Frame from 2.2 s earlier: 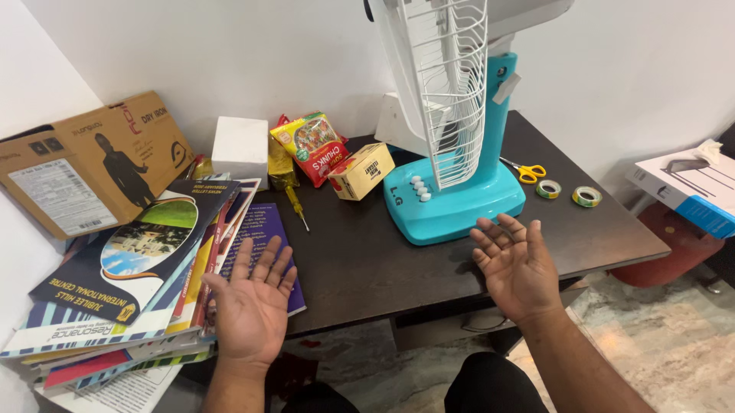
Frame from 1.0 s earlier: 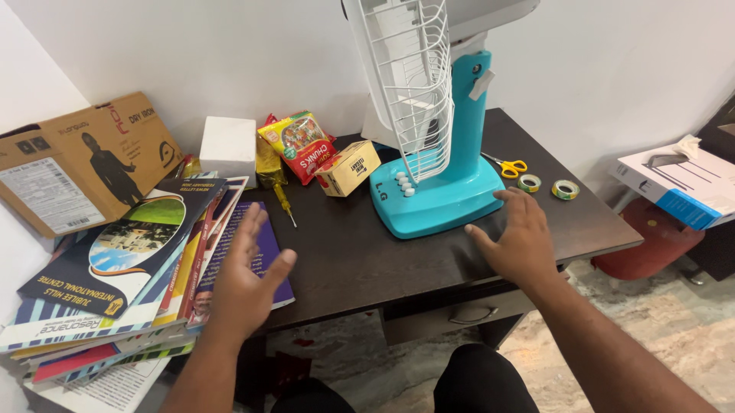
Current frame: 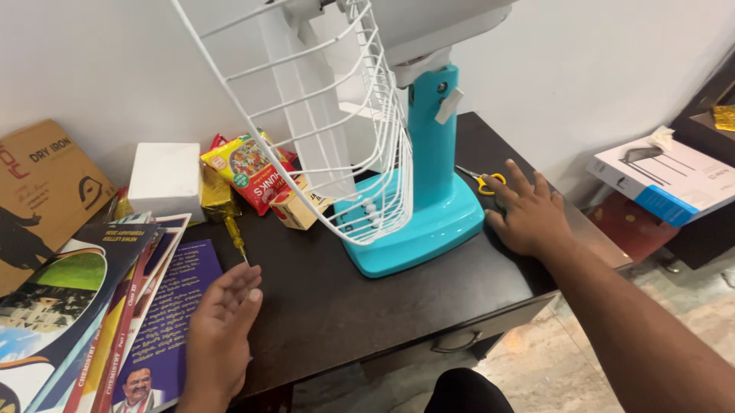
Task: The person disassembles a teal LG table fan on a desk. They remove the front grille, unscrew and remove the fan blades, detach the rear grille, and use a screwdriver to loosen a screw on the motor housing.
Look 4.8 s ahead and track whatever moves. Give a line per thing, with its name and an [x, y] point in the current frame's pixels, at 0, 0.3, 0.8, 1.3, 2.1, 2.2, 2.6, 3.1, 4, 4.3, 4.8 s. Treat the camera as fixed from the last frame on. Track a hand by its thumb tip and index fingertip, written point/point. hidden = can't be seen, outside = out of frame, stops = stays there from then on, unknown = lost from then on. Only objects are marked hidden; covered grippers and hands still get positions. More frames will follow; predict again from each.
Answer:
translucent three-blade fan rotor: [304, 75] [304, 75] [304, 75] [304, 75] [304, 75] [304, 75] [304, 75] [304, 75] [304, 75] [304, 75] [308, 59]
yellow-handled scissors: [483, 180] [493, 193] [502, 211] [509, 217] [468, 389] [467, 373] [467, 334] hidden hidden hidden hidden
left hand: [256, 294]/[248, 268] [250, 293]/[250, 271] [250, 296]/[251, 278] [257, 302]/[260, 285] [307, 351]/[306, 338] [355, 396]/[353, 387] outside/[402, 370] [397, 411]/[398, 361] [325, 377]/[336, 343] [253, 346]/[262, 293] [268, 296]/[225, 231]
right hand: [488, 216]/[487, 176] [488, 203]/[499, 189] [489, 220]/[515, 212] [496, 230]/[529, 213] [469, 377]/[479, 370] [466, 375]/[470, 358] [460, 336]/[465, 309] [455, 299]/[454, 281] [450, 347]/[468, 327] [431, 242]/[468, 201] [398, 190]/[462, 142]

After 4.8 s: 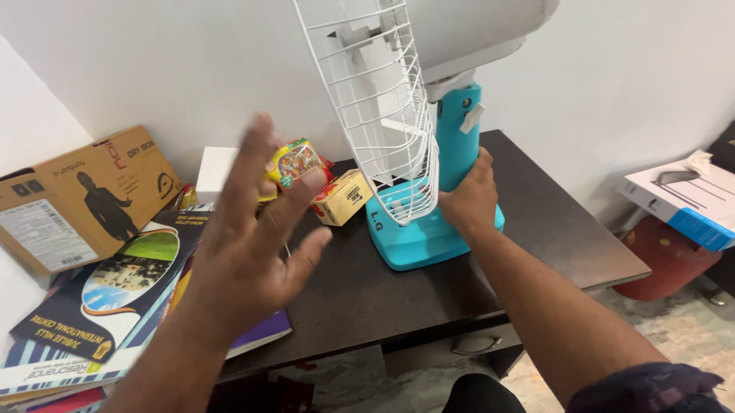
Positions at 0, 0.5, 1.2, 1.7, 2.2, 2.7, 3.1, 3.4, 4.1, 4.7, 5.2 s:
teal LG table fan: [431, 126] [447, 131] [361, 175] [352, 188] [387, 191] [416, 217] [409, 216] [411, 215] [411, 218] [416, 188] [412, 169]
translucent three-blade fan rotor: [367, 75] [381, 74] [322, 250] [307, 276] [371, 247] [381, 237] [378, 238] [383, 240] [382, 246] [382, 195] [380, 172]
black blade cap: [351, 37] [363, 44] [335, 172] [307, 306] [374, 265] [382, 241] [378, 243] [384, 245] [384, 252] [383, 197] [380, 171]
left hand: [329, 237]/[321, 175] [317, 216]/[214, 112] [155, 170]/outside [3, 196]/outside [110, 136]/[87, 125] [213, 182]/[200, 177] [215, 191]/[203, 182] [217, 195]/[205, 190] [209, 215]/[208, 196] [221, 199]/[237, 201] [219, 175]/[226, 183]
right hand: [422, 185]/[478, 146] [437, 192]/[491, 153] [480, 202]/[496, 133] [498, 184]/[494, 129] [507, 189]/[500, 151] [518, 214]/[496, 181] [501, 194]/[489, 173] [519, 191]/[499, 166] [528, 189]/[518, 166] [516, 159]/[506, 157] [506, 146]/[500, 143]

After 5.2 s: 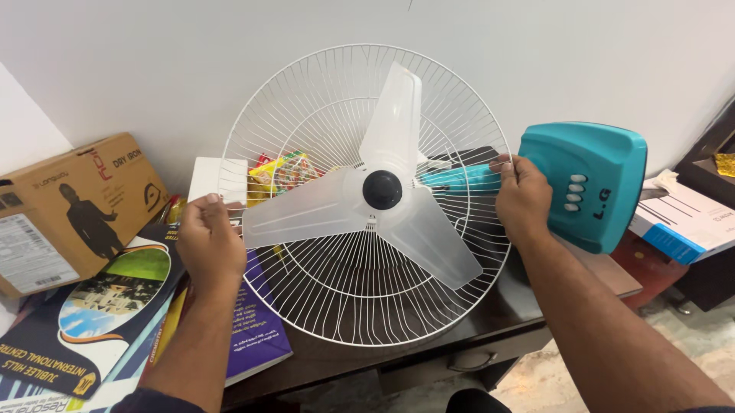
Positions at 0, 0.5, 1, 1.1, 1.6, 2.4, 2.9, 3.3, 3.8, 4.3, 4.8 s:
left hand: [215, 194]/[221, 202] [256, 219]/[226, 200] [293, 276]/[266, 234] [288, 270]/[264, 234] [282, 242]/[268, 203] [282, 241]/[273, 215] [286, 245]/[272, 215] [287, 246]/[272, 216] [291, 251]/[275, 220] stops
right hand: [506, 163]/[499, 160] [495, 170]/[513, 154] [401, 233]/[413, 202] [397, 226]/[413, 194] [363, 206]/[389, 178] [364, 201]/[386, 181] [363, 196]/[393, 185] [362, 196]/[398, 190] [365, 191]/[404, 185] [379, 204]/[388, 172] [387, 210]/[367, 182]

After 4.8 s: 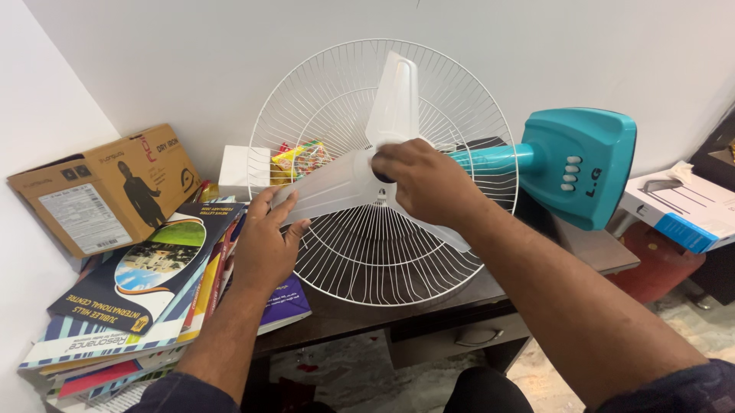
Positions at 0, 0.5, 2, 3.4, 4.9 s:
black blade cap: [385, 166] [383, 167] [388, 166] [387, 165] [440, 139]
right hand: [393, 184]/[376, 158] [391, 180]/[374, 158] [396, 181]/[392, 143] [385, 179]/[390, 153] [446, 139]/[446, 122]

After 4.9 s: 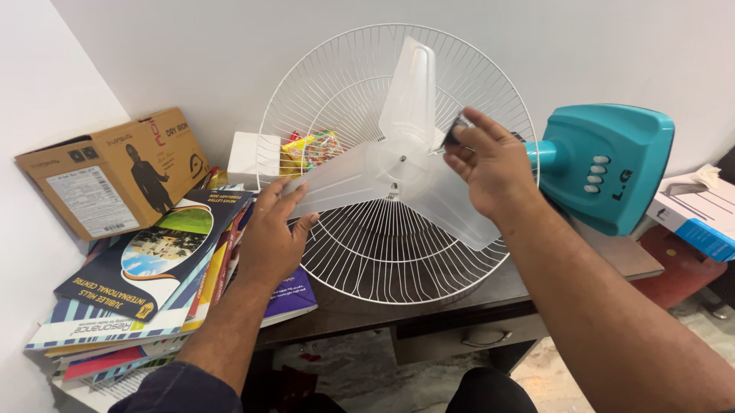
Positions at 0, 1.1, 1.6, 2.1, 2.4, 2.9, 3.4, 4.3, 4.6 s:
translucent three-blade fan rotor: [402, 159] [404, 161] [404, 161] [403, 160] [404, 160] [406, 159] [406, 145] [137, 97] [177, 166]
black blade cap: [457, 133] hidden hidden hidden hidden hidden hidden [491, 159] [467, 192]
left hand: [320, 217]/[304, 186] [322, 215]/[306, 186] [324, 219]/[302, 180] [321, 219]/[301, 179] [322, 218]/[302, 178] [322, 217]/[300, 175] [324, 212]/[292, 166] [180, 203]/[116, 207] [199, 242]/[146, 238]
right hand: [463, 133]/[464, 116] [408, 163]/[441, 175] [407, 166]/[435, 174] [406, 164]/[438, 175] [408, 162]/[437, 175] [415, 160]/[443, 172] [417, 151]/[446, 166] [465, 145]/[476, 155] [440, 186]/[450, 194]

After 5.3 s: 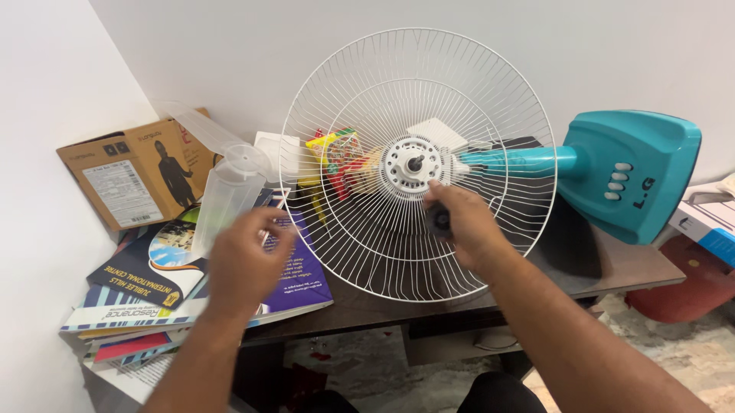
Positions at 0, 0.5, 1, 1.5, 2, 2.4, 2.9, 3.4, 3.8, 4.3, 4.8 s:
black blade cap: [440, 219] [376, 250] [264, 225] [152, 269] [174, 263] stops
yellow screwdriver: [319, 210] [319, 210] [319, 210] [319, 210] [319, 210] [319, 210] [319, 210] [319, 210] [327, 215] [325, 218] [305, 224]
left hand: [295, 236]/[281, 220] [380, 273]/[379, 239] [265, 237]/[264, 225] [157, 265]/[151, 258] [157, 261]/[157, 265] [240, 235]/[230, 226] [319, 266]/[314, 235] [325, 249]/[319, 233] [317, 247]/[310, 243] [326, 261]/[315, 243] [300, 248]/[296, 249]
right hand: [436, 184]/[431, 203] [400, 200]/[353, 229] [360, 206]/[328, 225] [324, 219]/[310, 242] [335, 221]/[322, 243] [373, 215]/[365, 234] [418, 246]/[433, 226] [414, 260]/[426, 224] stops

